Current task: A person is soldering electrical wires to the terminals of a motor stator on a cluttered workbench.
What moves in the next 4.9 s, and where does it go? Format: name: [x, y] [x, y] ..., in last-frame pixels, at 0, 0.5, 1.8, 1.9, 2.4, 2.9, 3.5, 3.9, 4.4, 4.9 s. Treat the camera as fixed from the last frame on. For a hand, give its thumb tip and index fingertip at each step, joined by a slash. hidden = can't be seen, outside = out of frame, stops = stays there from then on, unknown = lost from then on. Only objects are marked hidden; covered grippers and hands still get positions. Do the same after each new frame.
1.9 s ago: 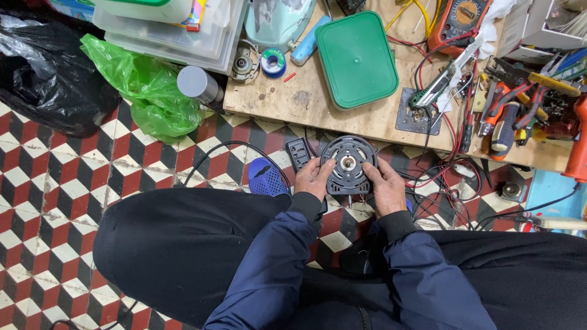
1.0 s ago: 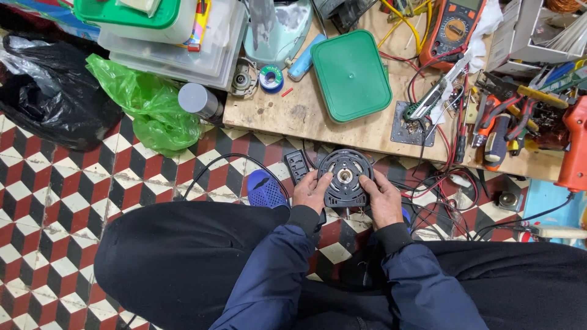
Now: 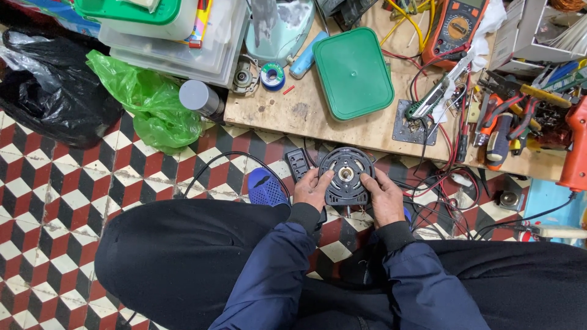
right hand: [365, 177]/[367, 166] [365, 177]/[368, 166] [365, 176]/[368, 166] [365, 176]/[368, 166] [365, 175]/[367, 165] [365, 176]/[367, 166] [365, 175]/[367, 165] [358, 178]/[365, 167] [351, 182]/[363, 168] [351, 180]/[362, 168]

